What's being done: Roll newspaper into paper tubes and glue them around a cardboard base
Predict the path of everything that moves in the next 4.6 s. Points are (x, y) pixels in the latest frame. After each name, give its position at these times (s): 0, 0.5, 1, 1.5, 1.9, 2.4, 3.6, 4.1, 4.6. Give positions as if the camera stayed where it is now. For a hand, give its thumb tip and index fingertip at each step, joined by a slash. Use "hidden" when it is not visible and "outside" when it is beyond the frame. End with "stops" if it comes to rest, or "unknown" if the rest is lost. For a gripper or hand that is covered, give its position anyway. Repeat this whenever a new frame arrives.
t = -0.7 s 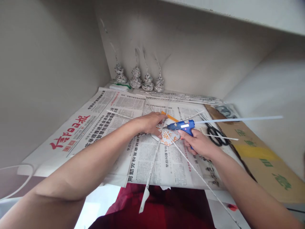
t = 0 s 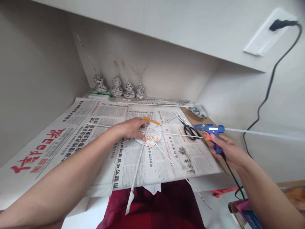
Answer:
blue hot glue gun: (213, 131) (227, 137) (231, 134) (233, 137) (231, 137) (227, 136) (226, 140) (226, 140) (219, 132)
right hand: (210, 135)/(209, 139) (224, 147)/(222, 141) (223, 142)/(225, 139) (227, 141)/(228, 138) (227, 139)/(226, 137) (226, 137)/(223, 135) (229, 151)/(232, 148) (223, 151)/(231, 146) (208, 139)/(208, 141)

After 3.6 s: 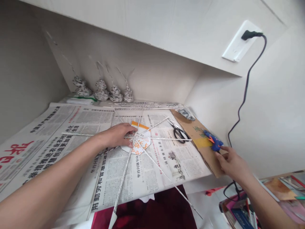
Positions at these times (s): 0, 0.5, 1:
blue hot glue gun: (213, 141) (213, 141) (206, 133)
right hand: (216, 152)/(219, 148) (211, 152)/(218, 147) (197, 142)/(197, 143)

